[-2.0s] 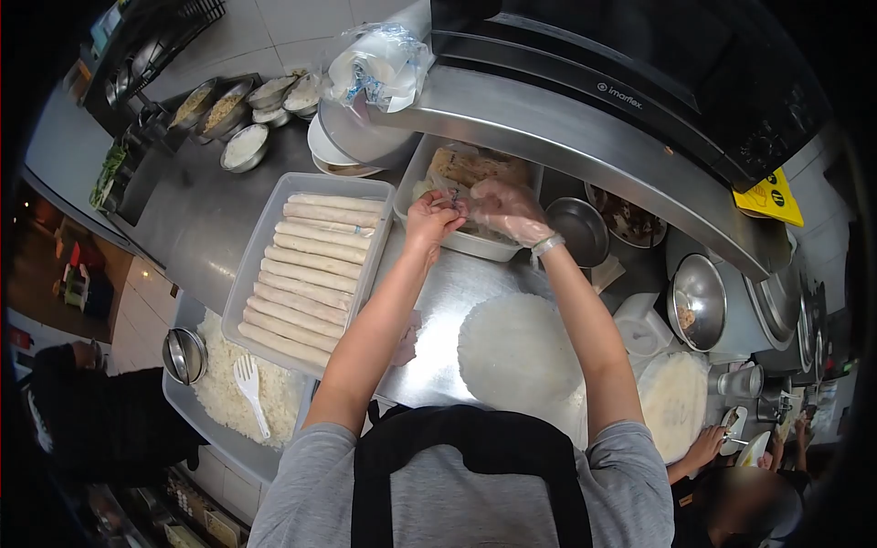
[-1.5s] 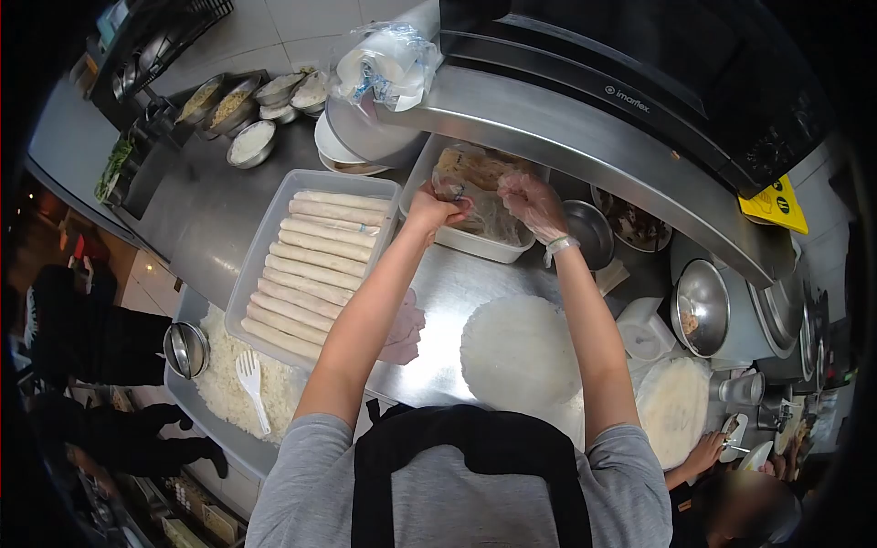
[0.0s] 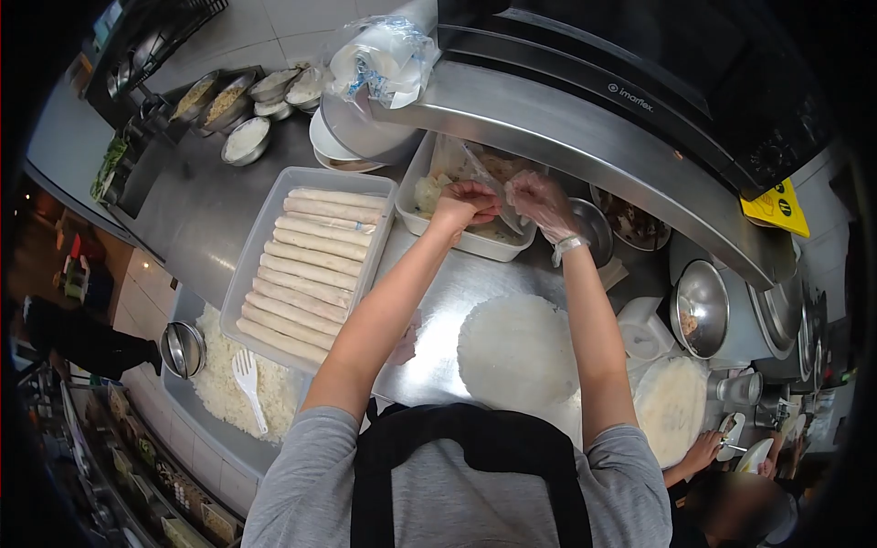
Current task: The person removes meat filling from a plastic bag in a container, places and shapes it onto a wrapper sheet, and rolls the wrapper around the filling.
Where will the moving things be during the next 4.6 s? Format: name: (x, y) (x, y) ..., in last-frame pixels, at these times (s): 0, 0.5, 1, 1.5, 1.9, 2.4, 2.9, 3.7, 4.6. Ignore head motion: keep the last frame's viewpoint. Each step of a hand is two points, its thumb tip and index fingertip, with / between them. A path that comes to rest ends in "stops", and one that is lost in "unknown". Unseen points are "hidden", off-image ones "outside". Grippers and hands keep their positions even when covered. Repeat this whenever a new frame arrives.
clear plastic bag of meat filling: (485, 181) (494, 185) (487, 180) (476, 179) (463, 173) (478, 170) (482, 163) (495, 190) (478, 194)
left hand: (493, 193)/(493, 190) (477, 164)/(462, 159) (432, 147)/(433, 150) (453, 156)/(454, 157) (434, 182)/(430, 175) (479, 139)/(468, 126) (446, 87)/(455, 84) (497, 205)/(476, 166) (496, 220)/(494, 207)
right hand: (512, 193)/(511, 192) (513, 229)/(520, 229) (519, 233)/(524, 232) (469, 170)/(475, 162) (471, 125)/(476, 123) (472, 146)/(477, 137) (538, 143)/(551, 127) (526, 163)/(529, 160) (515, 159)/(528, 143)

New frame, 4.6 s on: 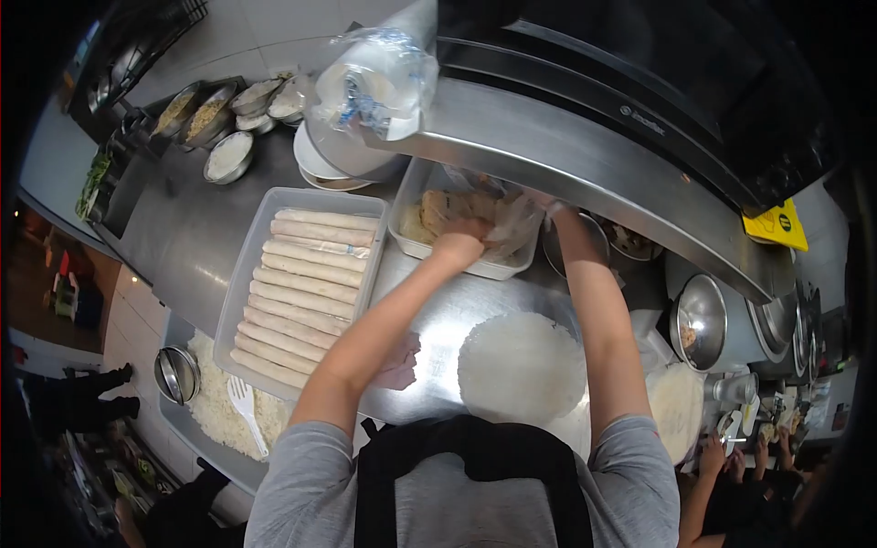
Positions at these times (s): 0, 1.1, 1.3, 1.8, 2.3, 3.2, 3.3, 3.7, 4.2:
clear plastic bag of meat filling: (473, 211) (487, 219) (490, 216) (480, 226) (475, 225) (478, 206) (473, 207) (468, 213) (469, 218)
left hand: (493, 239)/(491, 225) (494, 177)/(495, 160) (497, 181)/(498, 162) (479, 208)/(434, 192) (477, 185)/(469, 189) (474, 164)/(466, 145) (476, 191)/(465, 162) (447, 180)/(442, 162) (442, 187)/(442, 168)
right hand: (510, 172)/(522, 155) (507, 207)/(511, 203) (481, 206)/(489, 203) (486, 166)/(513, 155) (494, 170)/(501, 164) (500, 164)/(510, 153) (499, 163)/(508, 156) (488, 184)/(486, 174) (483, 178)/(477, 179)

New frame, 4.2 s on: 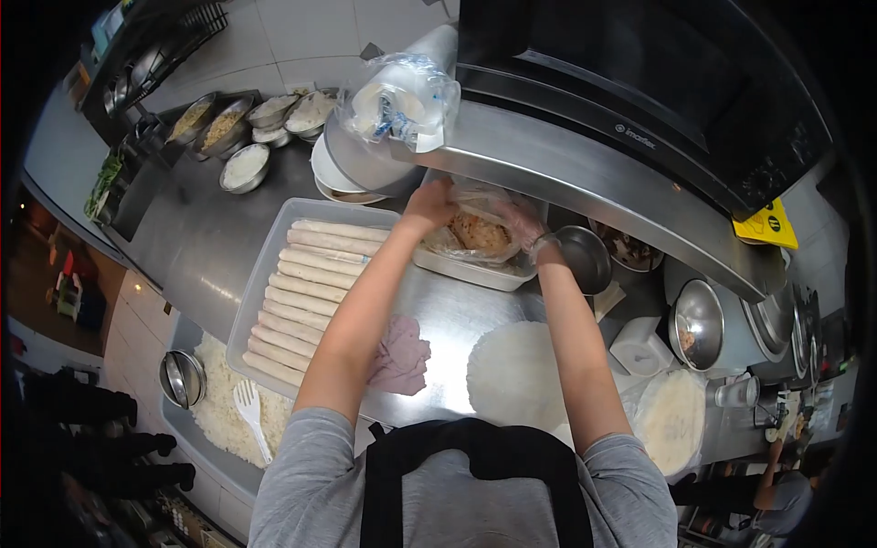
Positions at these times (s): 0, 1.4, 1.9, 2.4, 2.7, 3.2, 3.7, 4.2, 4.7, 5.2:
left hand: (453, 202)/(453, 185) (471, 197)/(467, 190) (448, 187)/(452, 181) (465, 192)/(464, 184) (460, 205)/(461, 200) (470, 188)/(467, 190) (459, 170)/(474, 185) (449, 184)/(460, 202) (455, 183)/(452, 169) (451, 194)/(454, 185)
right hand: (491, 194)/(485, 196) (500, 188)/(509, 182) (508, 189)/(508, 187) (518, 205)/(515, 187) (507, 221)/(520, 230) (512, 198)/(514, 187) (502, 178)/(523, 168) (522, 175)/(525, 172) (501, 209)/(505, 195) (510, 191)/(515, 189)

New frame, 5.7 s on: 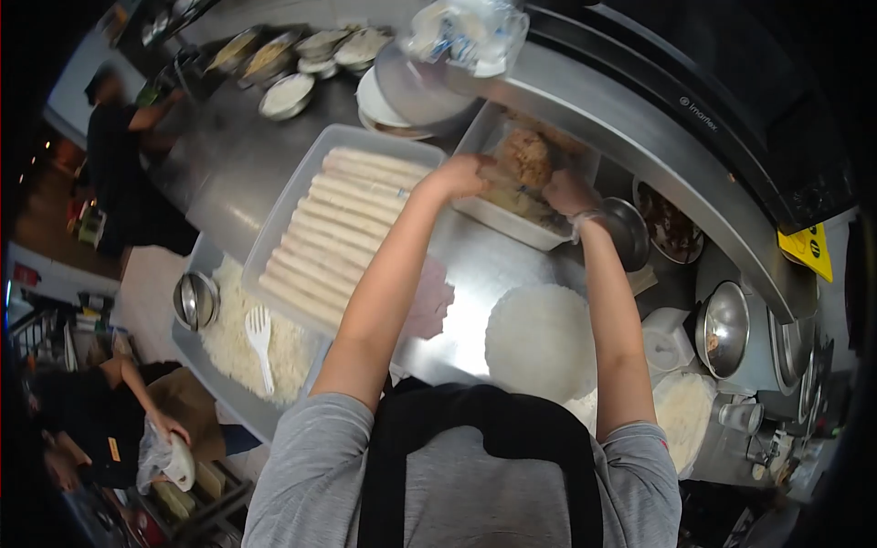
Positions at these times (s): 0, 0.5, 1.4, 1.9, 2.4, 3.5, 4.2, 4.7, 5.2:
portion of meat filling: hidden hidden hidden hidden hidden (737, 324) (709, 329) stops
left hand: (487, 189)/(487, 166) (423, 308)/(430, 287) (448, 305)/(442, 279) (448, 306)/(445, 279) (448, 305)/(446, 281) (452, 308)/(451, 284) (452, 305)/(451, 283) (462, 301)/(463, 257) (701, 315)/(702, 300)
right hand: (550, 188)/(550, 182) (557, 251)/(554, 229) (540, 150)/(539, 131) (530, 145)/(524, 119) (527, 131)/(536, 123) (729, 334)/(744, 306) (730, 330)/(736, 313) (743, 355)/(746, 341) (700, 328)/(705, 316)

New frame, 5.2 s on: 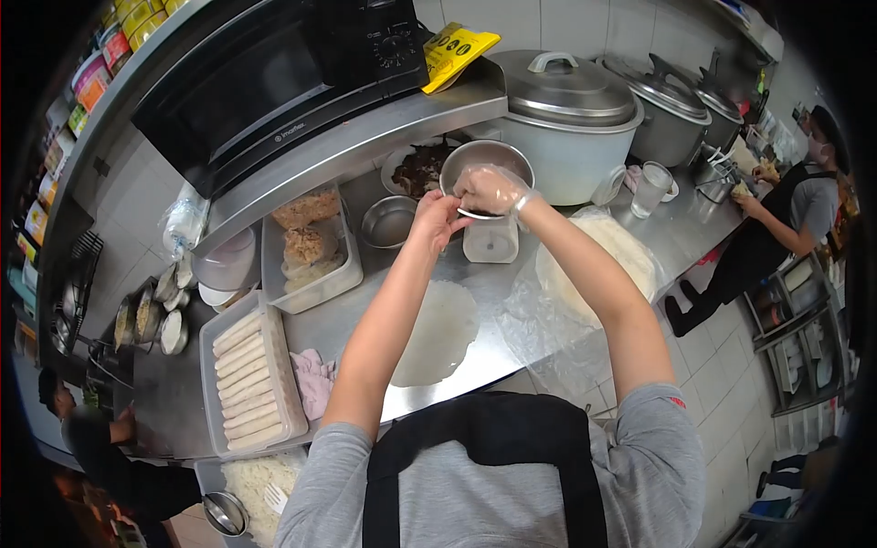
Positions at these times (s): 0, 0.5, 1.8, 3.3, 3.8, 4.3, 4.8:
portion of meat filling: (473, 196) (467, 215) (442, 316) (404, 337) (401, 335) (395, 340) (387, 343)
left hand: (457, 193)/(451, 186) (453, 219)/(438, 207) (381, 271)/(383, 261) (383, 385)/(382, 368) (380, 382)/(381, 366) (381, 384)/(381, 366) (378, 380)/(371, 360)
right hand: (464, 200)/(465, 190) (454, 215)/(460, 194) (429, 306)/(430, 301) (403, 346)/(389, 324) (403, 348)/(385, 324) (398, 351)/(380, 329) (406, 364)/(384, 338)

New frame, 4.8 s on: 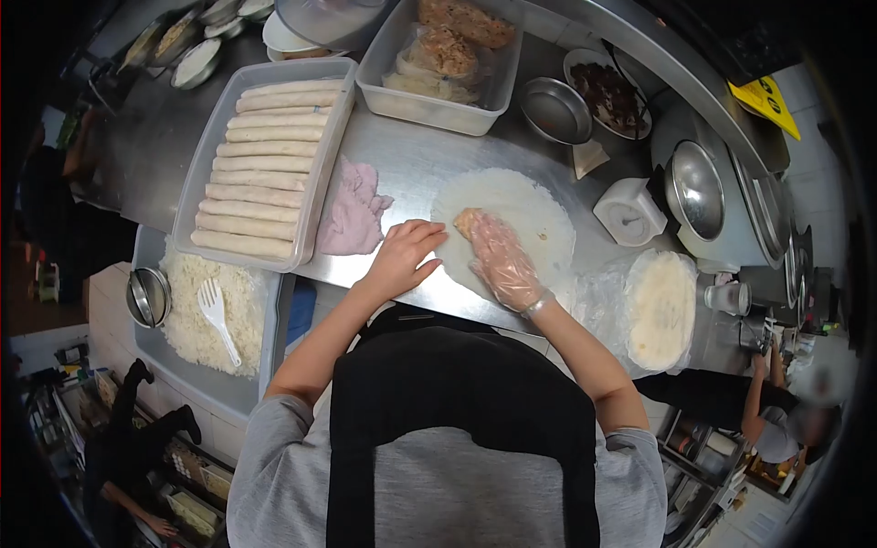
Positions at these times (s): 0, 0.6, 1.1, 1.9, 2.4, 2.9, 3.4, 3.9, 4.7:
portion of meat filling: (471, 225) (472, 221) (459, 217) (460, 218) (457, 215) (455, 214) (465, 218) stops
left hand: (437, 259)/(445, 233) (434, 256)/(444, 233) (431, 232)/(437, 214) (443, 231)/(446, 199) (442, 237)/(433, 177) (442, 238)/(432, 175) (442, 239)/(432, 174) (442, 238)/(431, 173) (450, 243)/(445, 173)
right hand: (476, 262)/(477, 221) (471, 235)/(483, 215) (455, 221)/(460, 198) (461, 222)/(466, 198) (456, 226)/(460, 202) (447, 217)/(453, 205) (469, 236)/(481, 206) (472, 224)/(473, 206) (464, 225)/(468, 212)

